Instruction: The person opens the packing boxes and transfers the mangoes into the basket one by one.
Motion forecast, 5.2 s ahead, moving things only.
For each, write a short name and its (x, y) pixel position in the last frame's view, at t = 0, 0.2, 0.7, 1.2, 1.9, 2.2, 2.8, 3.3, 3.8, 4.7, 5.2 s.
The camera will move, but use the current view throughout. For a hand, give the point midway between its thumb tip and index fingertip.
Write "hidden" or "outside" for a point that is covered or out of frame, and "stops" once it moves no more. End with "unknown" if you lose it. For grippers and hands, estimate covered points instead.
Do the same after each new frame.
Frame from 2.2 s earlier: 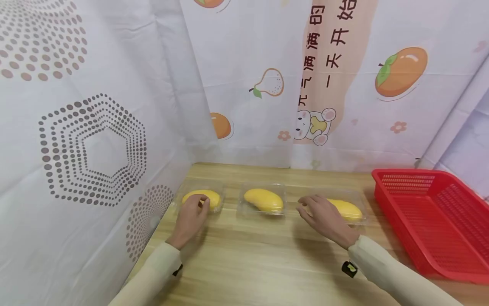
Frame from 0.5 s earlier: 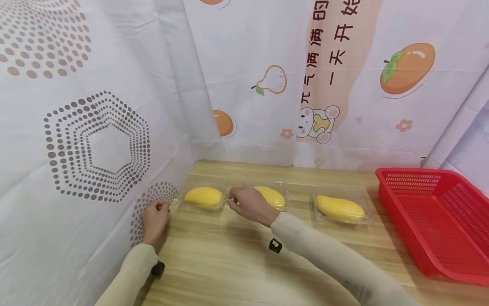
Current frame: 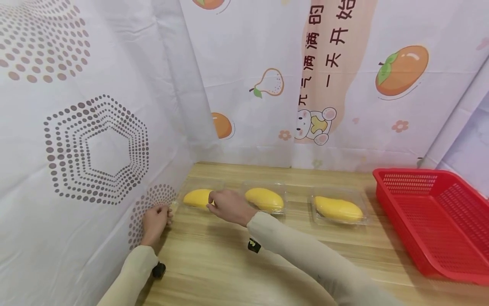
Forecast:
left hand: (164, 209) (165, 208) (170, 207) (170, 208) (173, 208) (173, 210) stops
right hand: (205, 208) (201, 207) (197, 207) (187, 207) (183, 208) (182, 212) (177, 212) (175, 214) (176, 210) stops

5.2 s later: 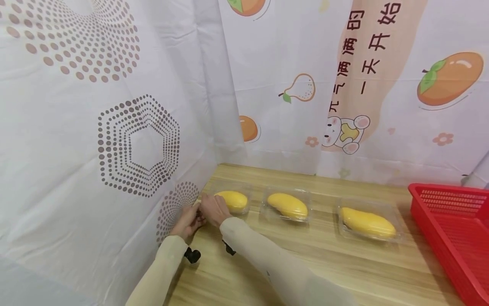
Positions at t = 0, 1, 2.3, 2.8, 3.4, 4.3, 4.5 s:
right hand: (202, 205) (214, 206) (228, 205) (230, 195) (239, 181) (250, 174) (253, 178)

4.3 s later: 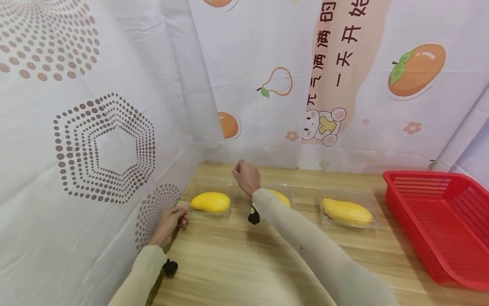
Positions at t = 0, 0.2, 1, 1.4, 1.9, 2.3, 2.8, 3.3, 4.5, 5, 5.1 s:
right hand: (232, 171) (235, 175) (235, 183) (235, 186) (231, 188) (215, 197) (214, 210) (214, 211) (213, 199) (217, 196) (217, 195)

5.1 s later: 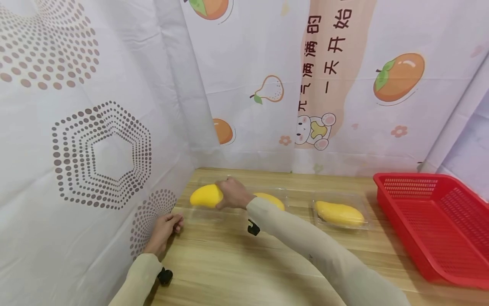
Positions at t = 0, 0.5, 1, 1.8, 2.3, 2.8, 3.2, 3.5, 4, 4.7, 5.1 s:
yellow mango: (208, 196) (213, 192) (218, 189) (226, 188) (233, 188) (238, 187) (244, 186) (250, 185) (259, 185) (272, 184) (282, 181)
right hand: (213, 199) (217, 196) (223, 192) (232, 190) (238, 189) (244, 189) (250, 188) (256, 188) (265, 188) (279, 186) (289, 184)

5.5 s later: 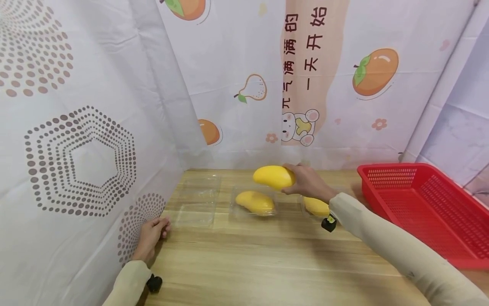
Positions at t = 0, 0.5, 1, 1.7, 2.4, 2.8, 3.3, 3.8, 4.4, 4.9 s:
yellow mango: (274, 177) (284, 176) (295, 176) (317, 173) (335, 171) (346, 171) (361, 171) (377, 176) (385, 181) (391, 185)
right hand: (281, 180) (291, 179) (301, 179) (322, 177) (341, 175) (352, 176) (367, 176) (384, 180) (395, 186) (401, 191)

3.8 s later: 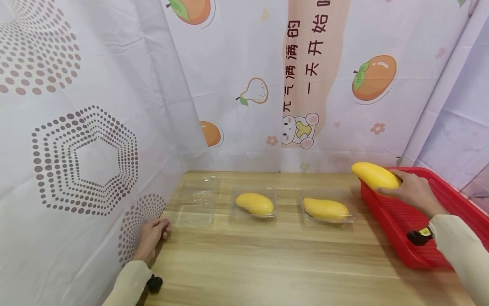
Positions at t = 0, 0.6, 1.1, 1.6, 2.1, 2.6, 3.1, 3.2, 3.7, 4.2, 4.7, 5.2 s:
yellow mango: (377, 178) (385, 183) (390, 187) (394, 196) (393, 200) (393, 204) (394, 205) (394, 206) stops
left hand: (164, 223) (164, 222) (165, 222) (165, 222) (165, 222) (165, 222) (164, 222) (165, 221) (165, 215) (185, 220) (198, 222) (205, 223)
right hand: (383, 182) (394, 189) (400, 194) (403, 202) (400, 206) (398, 209) (399, 215) (401, 216) (385, 197) (371, 194) (342, 193) (313, 197)

